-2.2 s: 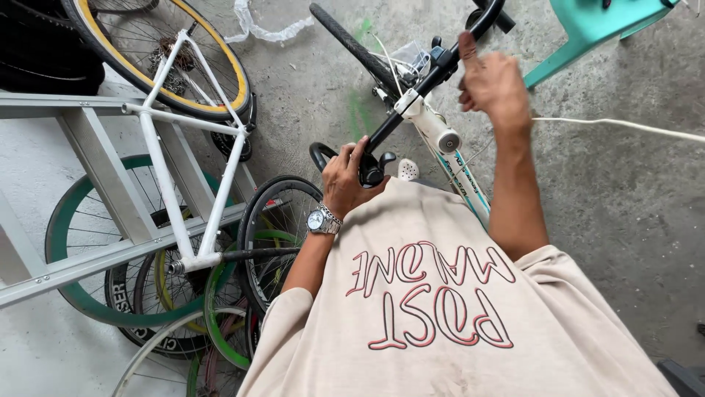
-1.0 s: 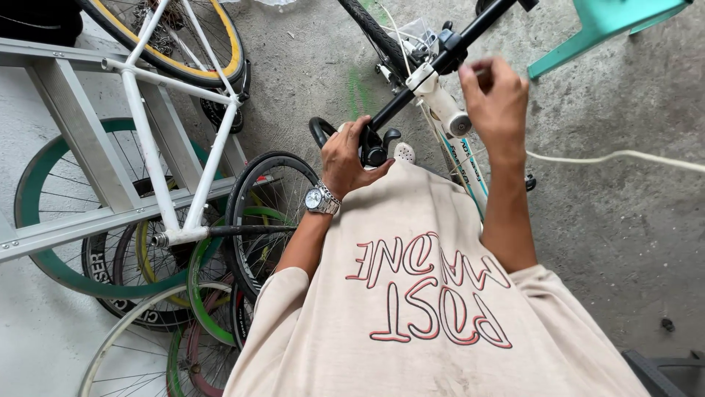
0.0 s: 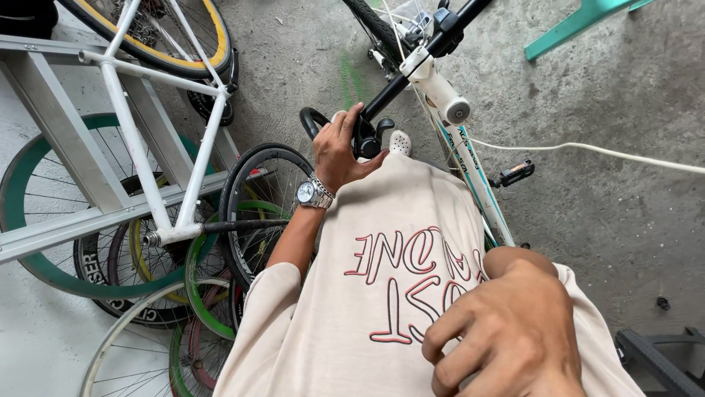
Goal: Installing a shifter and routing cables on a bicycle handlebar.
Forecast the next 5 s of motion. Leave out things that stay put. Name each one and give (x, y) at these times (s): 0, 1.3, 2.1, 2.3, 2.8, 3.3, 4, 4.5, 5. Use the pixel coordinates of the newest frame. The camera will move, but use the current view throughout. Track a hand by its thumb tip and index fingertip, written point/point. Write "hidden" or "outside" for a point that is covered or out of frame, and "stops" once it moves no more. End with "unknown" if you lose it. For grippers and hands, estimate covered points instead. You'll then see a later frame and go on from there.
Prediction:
white bicycle with black drop handlebar: (443, 94) (444, 90) (436, 85) (438, 86) (439, 84) (441, 88) (433, 89) (423, 77) (422, 75)
black thumb shifter with long lever: (369, 141) (367, 135) (366, 135) (365, 135) (365, 137) (369, 140) (368, 141) (346, 158) (309, 153)
left hand: (388, 147)/(360, 102) (384, 146)/(360, 98) (385, 144)/(364, 102) (389, 153)/(361, 98) (387, 150)/(360, 98) (387, 150)/(363, 101) (385, 151)/(361, 102) (362, 165)/(339, 129) (320, 155)/(317, 124)
right hand: outside/(514, 380) (375, 122)/(369, 106) (378, 126)/(370, 117) (378, 125)/(371, 116) (377, 125)/(370, 117) (476, 18)/(456, 71) (445, 49)/(455, 70) (372, 117)/(379, 87) (370, 117)/(379, 87)

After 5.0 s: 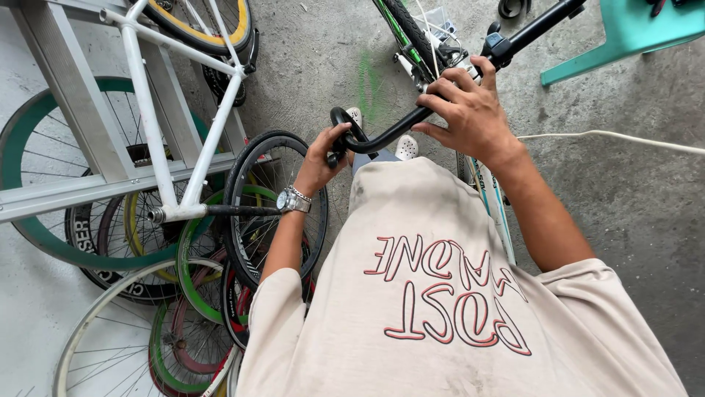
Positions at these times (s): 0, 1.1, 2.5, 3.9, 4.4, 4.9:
white bicycle with black drop handlebar: (468, 94) (468, 94) (460, 86) (464, 82) (458, 77) (459, 78)
black thumb shifter with long lever: (336, 152) (331, 139) (331, 128) (384, 187) (370, 176) (368, 174)
thin metal shifter cable: hidden hidden (361, 78) (381, 125) (384, 125) hidden
left hand: (345, 155)/(349, 124) (343, 143)/(348, 116) (345, 144)/(362, 122) (389, 180)/(389, 187) (363, 166)/(375, 162) (363, 167)/(368, 166)
right hand: (408, 127)/(422, 99) (407, 127)/(419, 99) (409, 129)/(420, 106) (409, 116)/(422, 95) (402, 113)/(417, 89) (403, 113)/(419, 91)

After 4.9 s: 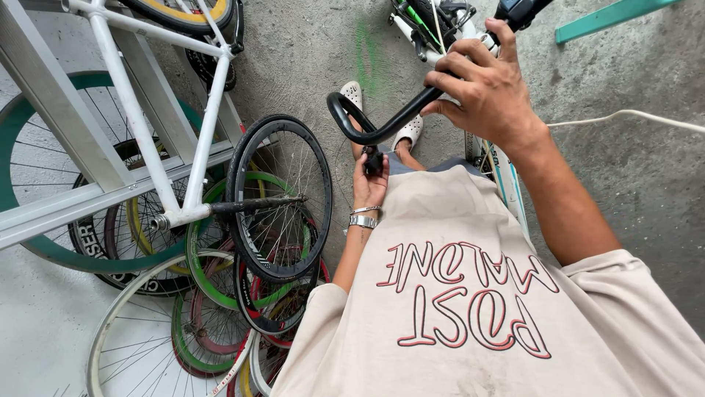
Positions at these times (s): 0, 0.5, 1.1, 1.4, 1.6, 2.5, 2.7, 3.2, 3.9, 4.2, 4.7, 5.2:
black thumb shifter with long lever: (372, 161) (382, 158) (383, 164) (377, 178) (374, 178) (376, 154) (373, 152) (365, 141) (367, 117) (366, 115) (347, 105) (341, 110)
thin metal shifter cable: hidden hidden hidden (388, 98) (378, 95) (349, 78) (323, 85) (333, 83) hidden hidden hidden hidden
left hand: (367, 154)/(372, 152) (378, 150)/(380, 150) (388, 180)/(378, 157) (387, 180)/(370, 173) (379, 186)/(364, 184) (368, 150)/(383, 165) (367, 152)/(381, 167) (356, 134)/(370, 146) (369, 127)/(369, 115) (379, 121)/(364, 100) (369, 104)/(343, 84) (355, 100)/(314, 89)
right hand: (413, 107)/(431, 79) (414, 106)/(431, 78) (412, 108)/(430, 80) (411, 108)/(428, 80) (412, 110)/(427, 80) (411, 110)/(427, 80) (412, 110)/(427, 82) (413, 111)/(428, 81) (414, 114)/(425, 84) (414, 115)/(426, 84) (422, 122)/(435, 91) (421, 123)/(433, 93)

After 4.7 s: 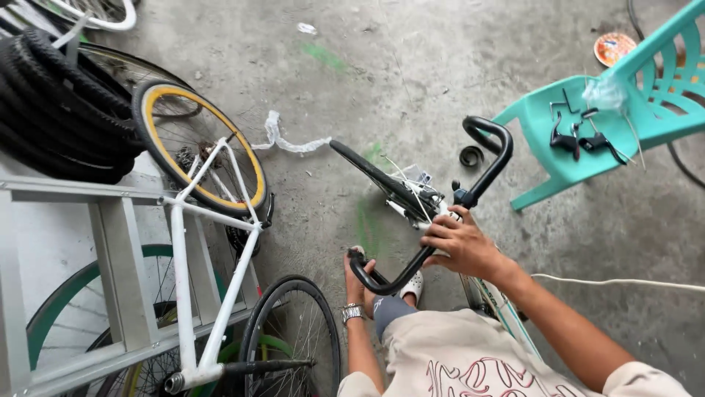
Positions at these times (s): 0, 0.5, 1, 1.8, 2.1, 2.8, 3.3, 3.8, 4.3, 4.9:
black thumb shifter with long lever: (358, 260) (354, 264) (350, 253) (360, 269) (357, 280) (354, 264) (366, 263) (376, 275) (382, 284) (374, 295)
thin metal shifter cable: hidden hidden (344, 227) (338, 245) (336, 252) hidden hidden hidden hidden hidden
left hand: (377, 259)/(354, 245) (365, 256)/(334, 249) (366, 263)/(350, 236) (372, 281)/(370, 254) (373, 278)/(349, 259) (366, 263)/(348, 248) (363, 275)/(379, 256) (366, 288)/(375, 250) (370, 296)/(389, 264) (387, 282)/(355, 285)
right hand: (420, 263)/(425, 242) (420, 265)/(424, 243) (425, 269)/(429, 248) (425, 277)/(423, 253) (421, 277)/(422, 255) (426, 266)/(428, 242) (426, 260)/(428, 238) (418, 260)/(423, 238) stops

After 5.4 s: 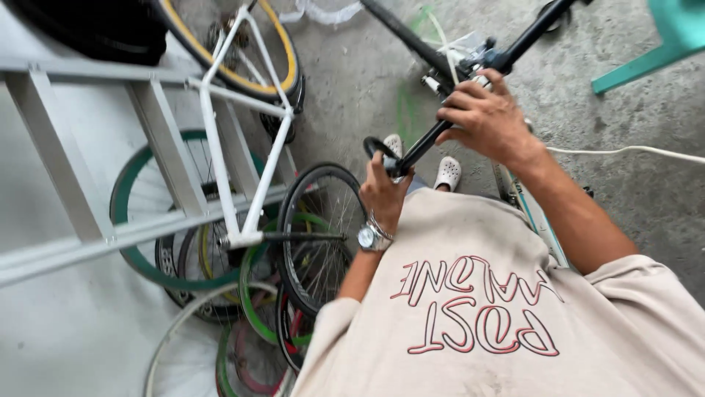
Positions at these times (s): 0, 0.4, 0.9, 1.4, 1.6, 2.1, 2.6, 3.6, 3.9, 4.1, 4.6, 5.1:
white bicycle with black drop handlebar: (485, 90) (494, 98) (507, 117) (490, 122) (488, 121) (479, 135) (508, 93) (533, 62) (491, 90) (486, 82) (489, 89) (474, 92)
black thumb shifter with long lever: (390, 167) (421, 137) (429, 135) (432, 119) (436, 117) (427, 136) (462, 68) (423, 63) stops
left hand: (413, 166)/(383, 151) (438, 141)/(419, 123) (423, 126)/(426, 130) (422, 107)/(431, 111) (428, 107)/(439, 107) (423, 134)/(432, 132) (448, 57)/(452, 62) (409, 88)/(391, 81) (369, 119)/(365, 105) (361, 129)/(367, 116) (367, 92)/(374, 95) (437, 53)/(444, 54)
right hand: (439, 139)/(440, 113) (439, 141)/(449, 111) (489, 122)/(500, 98) (492, 132)/(519, 105) (491, 128)/(546, 110) (430, 180)/(427, 189) (431, 105)/(419, 107) (432, 134)/(432, 128) (439, 112)/(445, 107) (439, 98)/(441, 93) (415, 140)/(421, 131) (397, 127)/(408, 130)

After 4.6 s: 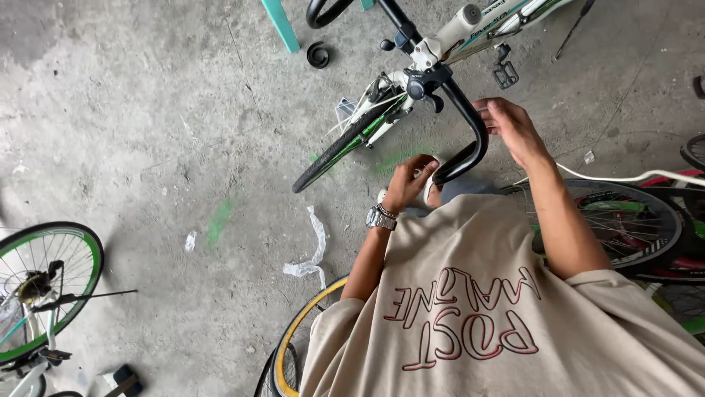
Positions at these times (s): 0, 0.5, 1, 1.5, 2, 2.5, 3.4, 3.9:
white bicycle with black drop handlebar: (446, 37) (450, 50) (447, 49) (445, 55) stops
thin metal shifter cable: hidden hidden (402, 118) (404, 132) (401, 168) (419, 166) (234, 142) (391, 216)
left hand: (439, 163)/(437, 160) (405, 101)/(402, 97) (401, 139)/(408, 132) (400, 152)/(409, 143) (397, 213)/(410, 199) (341, 168)/(348, 188) (265, 77)/(268, 76) (350, 196)/(359, 196)
right hand: (491, 102)/(475, 104) (480, 122)/(478, 114) (492, 117)/(519, 101) (389, 177)/(399, 158) (400, 214)/(397, 198) (399, 208)/(396, 203) (444, 280)/(446, 283) (428, 252)/(424, 245)

